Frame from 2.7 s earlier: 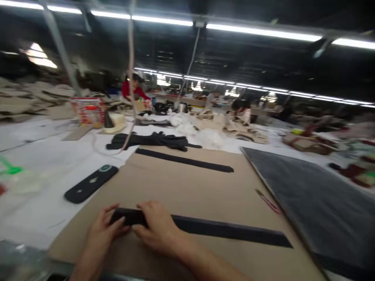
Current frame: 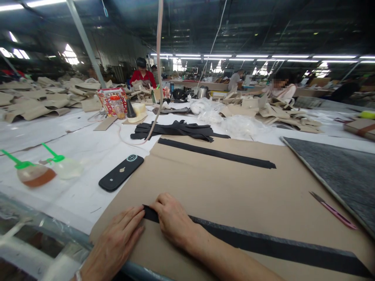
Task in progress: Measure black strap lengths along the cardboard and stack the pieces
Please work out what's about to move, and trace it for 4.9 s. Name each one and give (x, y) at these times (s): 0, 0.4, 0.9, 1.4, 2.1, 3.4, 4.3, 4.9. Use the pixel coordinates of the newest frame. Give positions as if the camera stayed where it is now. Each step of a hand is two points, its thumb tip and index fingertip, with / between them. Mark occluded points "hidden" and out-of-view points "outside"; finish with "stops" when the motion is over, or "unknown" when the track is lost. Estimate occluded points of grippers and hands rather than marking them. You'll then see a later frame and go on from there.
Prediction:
black fabric strap: (237, 238) (235, 238) (237, 237) (239, 237) (250, 238) (252, 241) (250, 240) (241, 240)
left hand: (141, 228)/(146, 212) (140, 228)/(146, 212) (136, 225)/(143, 211) (136, 225)/(145, 212) (139, 219)/(152, 207) (157, 220)/(170, 211) (185, 230)/(197, 218) (182, 235)/(203, 223)
right hand: (158, 211)/(149, 212) (154, 215)/(150, 214) (154, 214)/(146, 211) (155, 211)/(147, 205) (165, 218)/(166, 219) (198, 230)/(195, 229) (203, 230)/(203, 229) (227, 239)/(226, 242)

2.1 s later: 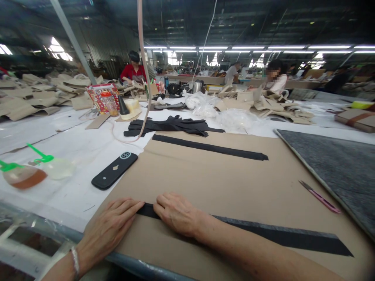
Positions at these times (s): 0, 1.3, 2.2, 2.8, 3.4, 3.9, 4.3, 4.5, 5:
black fabric strap: (240, 226) (242, 230) (240, 228) (232, 229) (226, 230) (235, 232) (232, 229) (239, 231) (247, 232)
left hand: (133, 214)/(146, 203) (150, 215)/(163, 205) (178, 223)/(189, 211) (176, 227)/(196, 215) (173, 227)/(199, 217) unknown
right hand: (159, 212)/(160, 213) (190, 222)/(188, 222) (195, 222)/(195, 221) (218, 229)/(218, 231) (244, 236)/(243, 238) (270, 242)/(265, 242) (266, 239)/(264, 240) (278, 243)/(277, 244) (307, 251)/(299, 249)

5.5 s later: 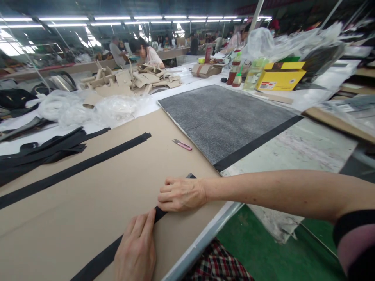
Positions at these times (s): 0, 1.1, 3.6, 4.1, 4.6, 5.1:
black fabric strap: (120, 246) (140, 226) (80, 173) (74, 174) (123, 149) (123, 149)
left hand: (147, 227)/(157, 208) (151, 220)/(166, 203) outside unknown
right hand: (166, 208)/(168, 206) (192, 186)/(192, 186) (138, 142)/(136, 142) (138, 138)/(132, 136) (228, 168)/(220, 164) (223, 164)/(225, 165)

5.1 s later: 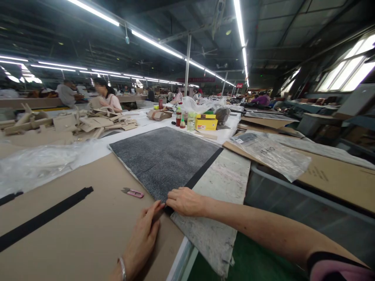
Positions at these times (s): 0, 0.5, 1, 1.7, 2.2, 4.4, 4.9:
black fabric strap: (200, 173) (200, 173) (200, 173) (213, 155) (232, 150) hidden hidden
left hand: (155, 219)/(160, 202) (163, 221)/(170, 210) (162, 220)/(171, 207) (163, 222)/(168, 208) (143, 222)/(151, 218) unknown
right hand: (169, 206)/(172, 206) (191, 194)/(188, 194) (175, 209)/(176, 209) (252, 107)/(252, 109) (128, 113)/(138, 114) unknown

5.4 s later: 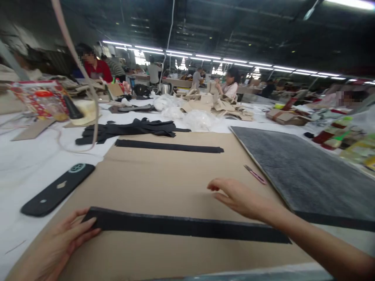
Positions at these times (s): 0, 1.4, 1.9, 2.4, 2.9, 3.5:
black fabric strap: (187, 226) (172, 222) (174, 221) (175, 218) (179, 217) (182, 220)
left hand: (102, 217)/(96, 210) (85, 235)/(91, 219) (85, 235)/(91, 219) (82, 234)/(91, 218) (80, 235)/(90, 218) (80, 230)/(93, 213)
right hand: (220, 194)/(212, 192) (105, 213)/(97, 215) (104, 216)/(98, 218) (102, 218)/(92, 217) (101, 220)/(87, 215) (113, 218)/(114, 219)

